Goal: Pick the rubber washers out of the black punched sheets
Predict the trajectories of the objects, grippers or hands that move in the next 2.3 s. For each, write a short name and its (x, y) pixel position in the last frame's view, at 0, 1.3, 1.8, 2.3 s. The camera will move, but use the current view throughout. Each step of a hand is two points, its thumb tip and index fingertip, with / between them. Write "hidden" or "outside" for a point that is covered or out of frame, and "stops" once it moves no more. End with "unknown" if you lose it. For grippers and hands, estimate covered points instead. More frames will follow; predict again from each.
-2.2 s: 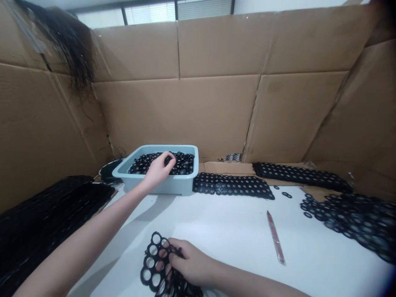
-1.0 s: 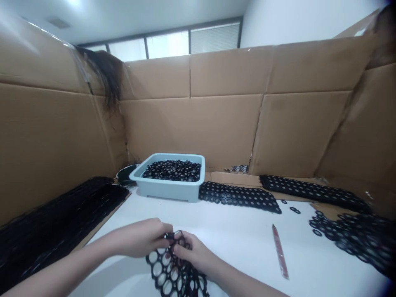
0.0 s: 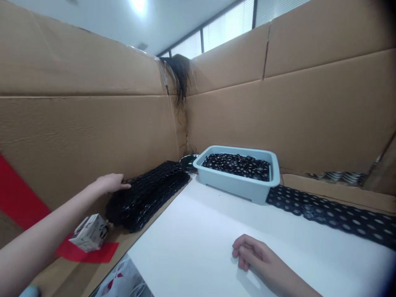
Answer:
black punched sheet with washers: (331, 214) (331, 214) (349, 212) (271, 233)
left hand: (133, 185)/(125, 184) (316, 215)/(313, 198) (326, 215)/(312, 201) (244, 230)/(249, 208)
right hand: (240, 247)/(236, 255) (237, 261)/(235, 256) unknown

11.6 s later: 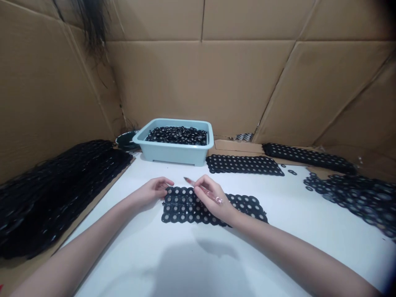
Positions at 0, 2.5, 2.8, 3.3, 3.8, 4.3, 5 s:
black punched sheet with washers: (212, 207) (209, 192) (213, 193) (218, 195) (220, 196) stops
pink pen-like pick tool: (204, 190) (271, 181) (269, 180) (270, 181) (270, 181) (256, 184) (210, 201)
left hand: (168, 194)/(175, 186) (168, 182)/(167, 174) (171, 182)/(172, 176) (173, 185)/(177, 178) (177, 194)/(180, 180) (181, 195)/(184, 186) (185, 195)/(182, 186)
right hand: (201, 188)/(200, 189) (259, 183)/(265, 185) (258, 184)/(264, 185) (259, 183)/(264, 185) (260, 184)/(264, 185) (245, 186)/(242, 183) (202, 196)/(200, 196)

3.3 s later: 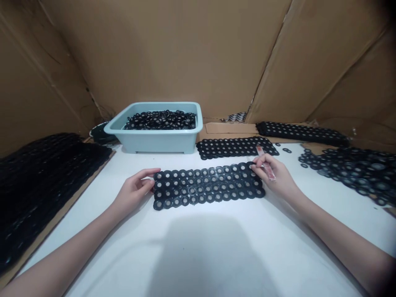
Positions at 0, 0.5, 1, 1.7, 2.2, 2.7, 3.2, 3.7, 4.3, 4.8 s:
pink pen-like pick tool: (265, 163) (266, 163) (251, 169) (199, 193) (198, 195) (202, 199) (201, 202) (202, 200) (205, 198) (201, 199)
left hand: (155, 181)/(161, 171) (162, 190)/(164, 172) (166, 191)/(169, 180) (172, 189)/(168, 179) (170, 196)/(171, 184) (167, 192)/(169, 180) (172, 198)/(169, 183) (177, 197)/(175, 193) (176, 196)/(177, 191) (178, 200)/(178, 191)
right hand: (254, 167)/(259, 168) (254, 168)/(259, 168) (239, 173)/(235, 169) (190, 189)/(188, 189) (189, 191)/(187, 192) (191, 194)/(189, 194) (191, 197)/(188, 198) (192, 195)/(191, 195) (195, 193)/(194, 193) (193, 194)/(192, 192)

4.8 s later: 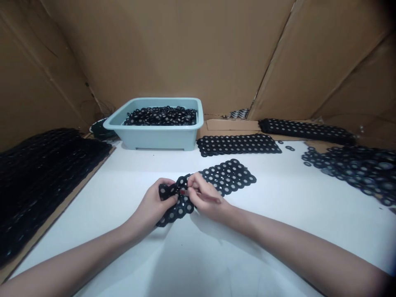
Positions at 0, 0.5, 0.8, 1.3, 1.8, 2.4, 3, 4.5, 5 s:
pink pen-like pick tool: (201, 196) (212, 189) (210, 189) (203, 200) (212, 188) (211, 189) (210, 192) (205, 174) (204, 174)
left hand: (177, 197)/(178, 188) (173, 193)/(175, 191) (175, 193)/(177, 185) (177, 194)/(176, 189) (172, 187)/(176, 187) (179, 200)/(177, 184) (178, 199)/(178, 186) stops
right hand: (193, 191)/(191, 189) (202, 185)/(201, 183) (200, 185)/(200, 183) (194, 193)/(192, 191) (201, 185)/(201, 184) (200, 188)/(200, 186) (200, 191)/(199, 187) (188, 200)/(186, 197) (186, 198)/(186, 202)

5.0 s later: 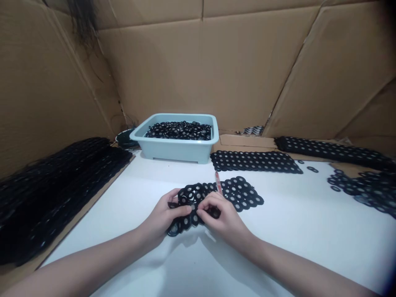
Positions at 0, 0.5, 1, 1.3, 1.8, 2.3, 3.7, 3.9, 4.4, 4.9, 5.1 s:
black punched sheet with washers: (215, 198) (215, 200) (214, 200) (215, 199) (216, 200) (215, 201) (213, 203) (214, 204) (210, 210) (202, 215) (202, 216)
left hand: (192, 208)/(192, 194) (196, 214)/(195, 195) (195, 210)/(198, 195) (197, 208)/(196, 195) (187, 209)/(198, 202) (190, 216)/(195, 219) (189, 217)/(196, 213) (189, 221)/(196, 219) (188, 215)/(196, 213) (183, 200)/(188, 201) (186, 214)/(193, 213)
right hand: (201, 211)/(201, 215) (201, 216)/(201, 218) (202, 216)/(202, 217) (202, 214)/(201, 215) (205, 217)/(206, 217) (205, 223)/(208, 225) (202, 219)/(201, 225) (202, 221)/(203, 225) (204, 214)/(203, 218) (203, 224)/(193, 222) (203, 226)/(188, 219)

